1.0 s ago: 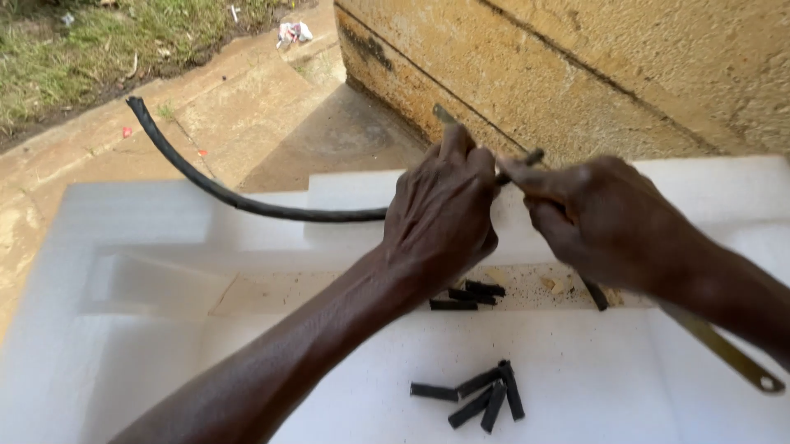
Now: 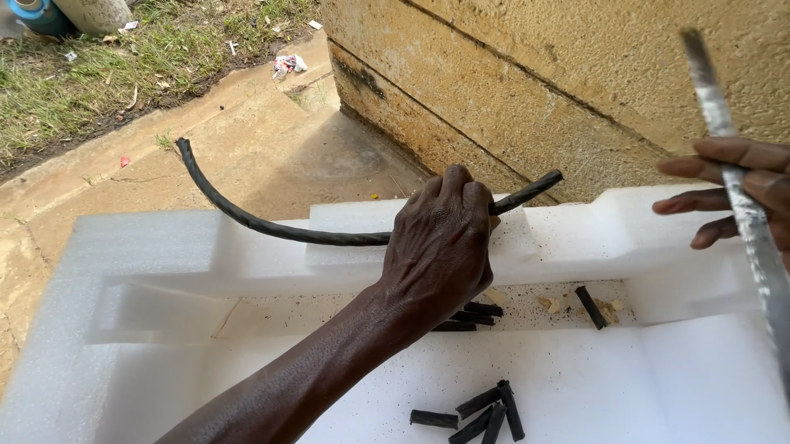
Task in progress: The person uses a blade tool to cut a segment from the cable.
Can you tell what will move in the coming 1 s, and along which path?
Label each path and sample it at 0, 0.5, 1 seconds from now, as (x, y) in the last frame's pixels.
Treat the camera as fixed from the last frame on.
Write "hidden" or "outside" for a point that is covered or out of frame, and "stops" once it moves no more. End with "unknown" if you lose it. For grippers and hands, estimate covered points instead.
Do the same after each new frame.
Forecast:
metal hacksaw blade: (744, 210) (721, 184) (690, 150)

